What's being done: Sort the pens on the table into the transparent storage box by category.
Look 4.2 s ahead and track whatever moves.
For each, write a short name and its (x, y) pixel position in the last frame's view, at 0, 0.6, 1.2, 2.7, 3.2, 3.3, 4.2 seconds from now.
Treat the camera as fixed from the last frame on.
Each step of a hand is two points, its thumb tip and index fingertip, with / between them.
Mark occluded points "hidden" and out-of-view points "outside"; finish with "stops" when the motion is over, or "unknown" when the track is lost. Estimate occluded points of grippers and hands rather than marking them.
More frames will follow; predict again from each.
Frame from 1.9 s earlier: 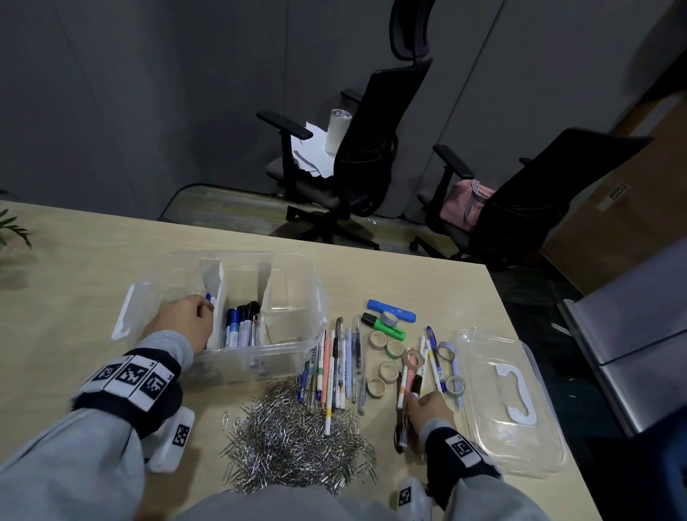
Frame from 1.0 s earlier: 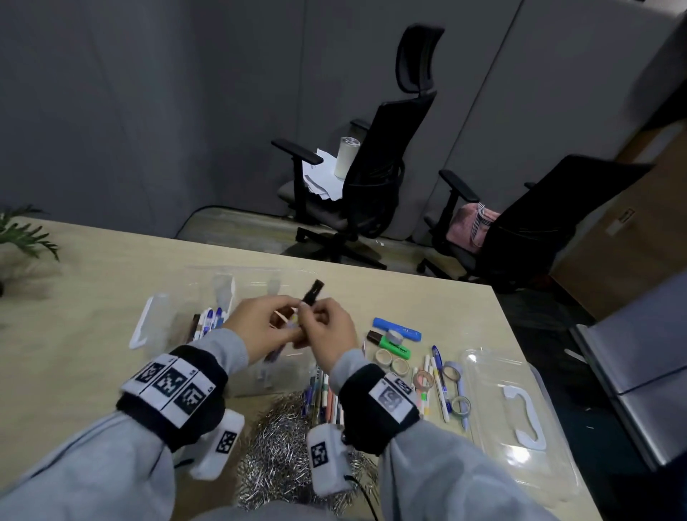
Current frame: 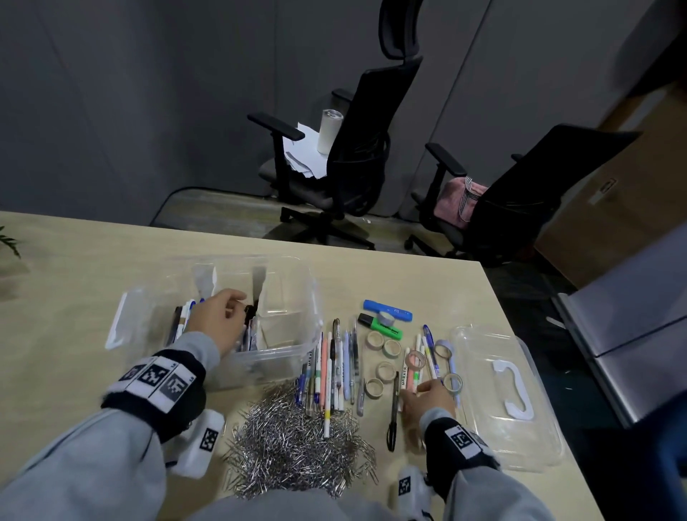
bunch of pink, white and black pens: (409, 381) (404, 378) (410, 376) (165, 281) (179, 302) (174, 312) hidden
bunch of grey and white pens: (347, 366) (347, 366) (347, 366) (347, 366) (347, 366) (347, 366) (342, 340)
left hand: (237, 305)/(245, 297) (240, 309)/(250, 308) (239, 309)/(248, 308) (166, 257)/(179, 261) (181, 301)/(174, 301) (183, 305)/(167, 299) (198, 303)/(202, 321)
right hand: (402, 391)/(416, 393) (390, 397)/(410, 396) (408, 399)/(410, 408) (210, 323)/(221, 320) (186, 304)/(188, 309) (186, 302)/(193, 308) (314, 365)/(358, 356)

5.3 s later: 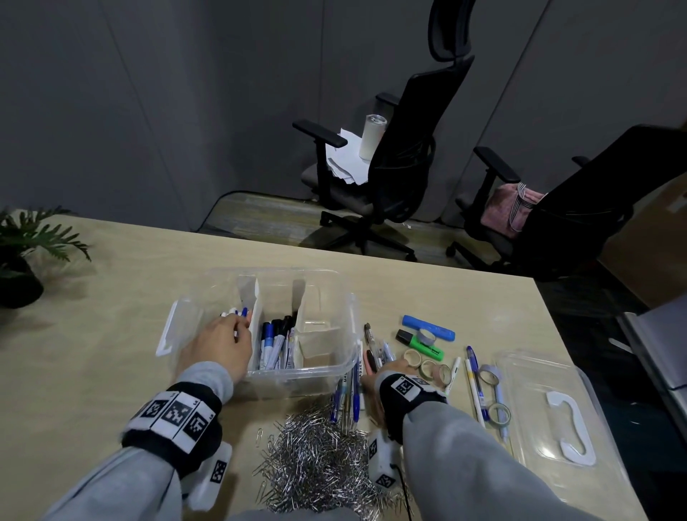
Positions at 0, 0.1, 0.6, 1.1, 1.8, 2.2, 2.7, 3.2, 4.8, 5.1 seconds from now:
bunch of grey and white pens: (378, 357) (377, 355) (384, 361) (400, 368) (447, 322) (297, 276) (296, 270) (297, 275) (213, 327) (235, 321)
left hand: (239, 320)/(245, 320) (239, 320)/(245, 320) (238, 323)/(246, 322) (239, 322)/(247, 326) (265, 312)/(257, 287) (317, 335)/(295, 276) (246, 311)/(236, 284) (234, 304)/(230, 303) (215, 328)/(203, 339) (241, 321)/(222, 307)
right hand: (358, 381)/(399, 370) (364, 381)/(393, 371) (366, 388)/(382, 391) (400, 383)/(403, 384) (434, 322)/(438, 329) (288, 274)/(295, 280) (276, 266)/(281, 278) (285, 272)/(288, 281) (257, 283)/(273, 239) (321, 257)/(308, 255)

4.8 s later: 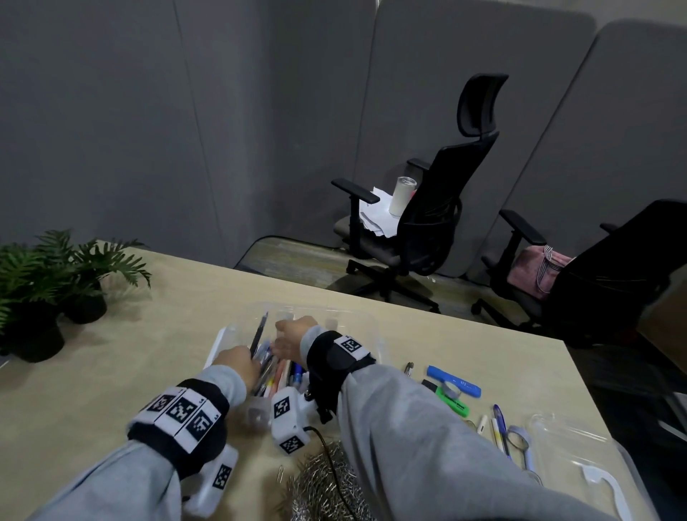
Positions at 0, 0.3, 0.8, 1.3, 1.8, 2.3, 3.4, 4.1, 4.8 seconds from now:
bunch of grey and white pens: (261, 352) (275, 351) (281, 349) hidden hidden hidden hidden hidden hidden
bunch of orange and white pens: (407, 441) (407, 441) (407, 441) (407, 421) (417, 415) (379, 318) (269, 350) (268, 345) (269, 344)
bunch of blue and white pens: (373, 444) (373, 444) (373, 444) (373, 444) (373, 444) (373, 444) (373, 444) (368, 443) (383, 412)
left hand: (255, 357)/(243, 367) (278, 353)/(262, 339) (277, 350)/(279, 345) (270, 349)/(278, 348) (269, 349)/(279, 350) (289, 327)/(302, 330) (268, 357)/(257, 353) (270, 354)/(277, 356) (272, 354)/(280, 356)
right hand: (299, 318)/(315, 280) (355, 300)/(344, 297) (427, 384)/(423, 381) (398, 449)/(427, 429) (408, 429)/(430, 397) (373, 303)/(365, 301) (413, 329)/(415, 325) (362, 410)/(392, 407) (362, 419)/(394, 413)

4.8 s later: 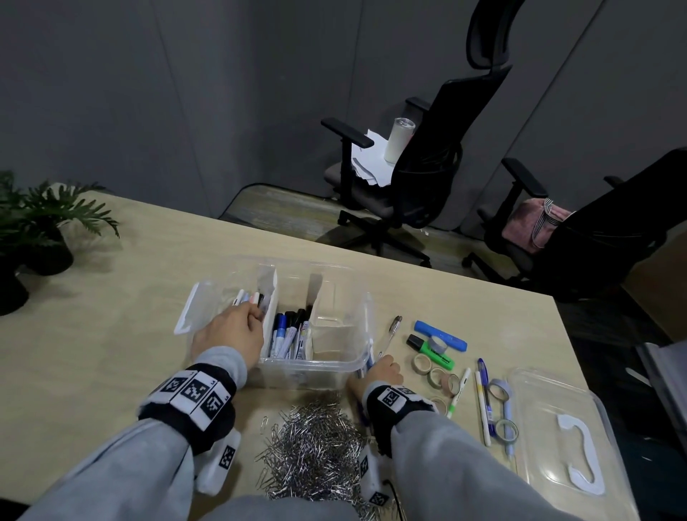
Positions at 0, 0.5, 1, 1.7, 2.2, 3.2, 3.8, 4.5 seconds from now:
bunch of blue and white pens: (367, 366) (372, 367) (407, 353) (291, 275) (248, 290) (262, 310) stops
left hand: (249, 311)/(260, 313) (250, 311)/(259, 312) (254, 314)/(264, 308) (288, 306)/(292, 292) (253, 306)/(233, 311) (246, 333)/(250, 320) (243, 335)/(236, 319) (251, 308)/(260, 307)
right hand: (347, 372)/(379, 366) (364, 382)/(378, 378) (398, 351)/(403, 357) (278, 271)/(287, 273) (407, 273)/(409, 273) (344, 371)/(357, 352) (360, 379)/(365, 362) (390, 365)/(393, 371)

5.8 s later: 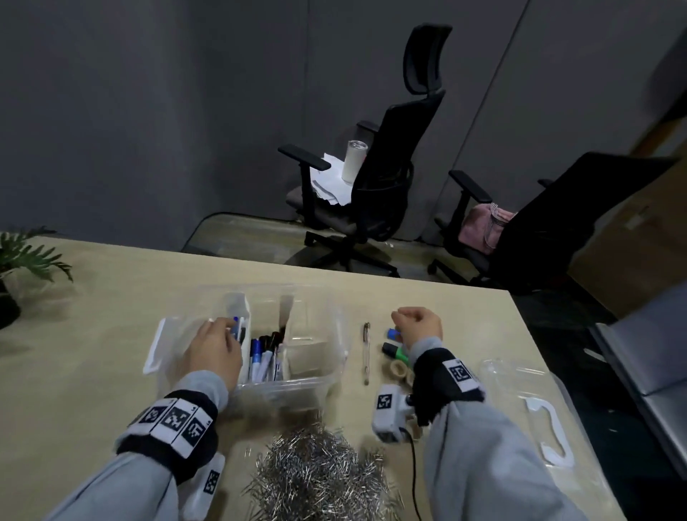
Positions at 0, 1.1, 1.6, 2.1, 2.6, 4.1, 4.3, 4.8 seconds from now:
clear gel pen: (366, 352) (414, 340) (441, 388) (448, 387) (435, 384) (186, 296) (204, 311) hidden
bunch of blue, yellow and white pens: (455, 383) (455, 383) (455, 383) (455, 383) (443, 383) (206, 300) (205, 314) (208, 329)
left hand: (226, 332)/(232, 323) (228, 335)/(237, 335) (228, 336)/(237, 337) (228, 336)/(238, 337) (229, 335)/(238, 338) (209, 307)/(221, 312) (208, 321)/(210, 333) (232, 325)/(228, 305)
right hand: (395, 316)/(394, 313) (410, 366)/(413, 366) (427, 407)/(435, 424) (452, 408)/(465, 390) (437, 416)/(450, 419) (232, 350)/(237, 338) (320, 319)/(317, 312) (400, 334)/(399, 324)

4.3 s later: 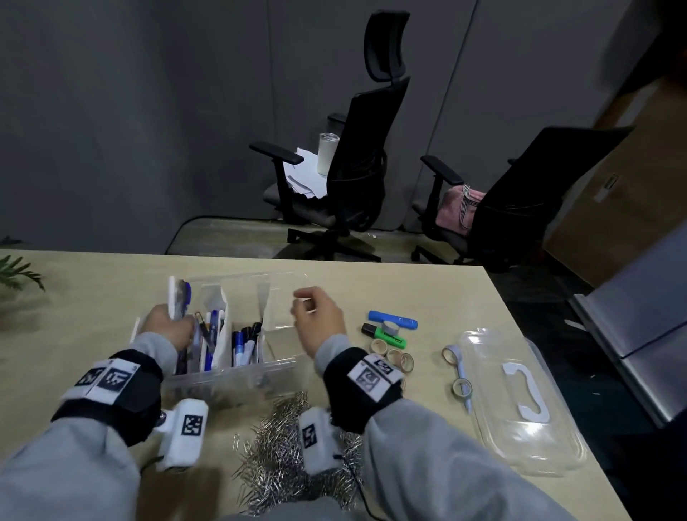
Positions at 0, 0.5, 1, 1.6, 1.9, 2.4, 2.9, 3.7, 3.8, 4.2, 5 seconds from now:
bunch of blue, yellow and white pens: (180, 306) (185, 321) (189, 335) stops
light blue pen: (463, 377) (463, 377) (460, 371) (452, 372) (459, 383) (356, 288) (179, 311) (192, 332) (193, 335) (201, 347) (201, 347)
small lavender tape roll: (451, 354) (451, 354) (451, 354) (450, 343) (446, 327) (446, 327) (446, 327) (446, 327) (446, 327) (438, 330) (428, 333)
left hand: (185, 314)/(188, 326) (209, 315)/(203, 296) (291, 318)/(291, 295) (291, 318)/(297, 307) (291, 318)/(298, 309) (298, 300)/(308, 303) (184, 323)/(177, 323) (225, 310)/(220, 298) (251, 298)/(252, 285) (319, 310)/(315, 294) (320, 310)/(316, 304)
right hand: (294, 300)/(291, 295) (375, 310)/(374, 302) (453, 392)/(454, 390) (442, 394)/(454, 394) (442, 396)/(457, 401) (343, 309)/(354, 311) (249, 335)/(254, 333) (333, 307)/(327, 301) (377, 304)/(375, 296) (436, 337)/(452, 319) (428, 338)/(431, 339)

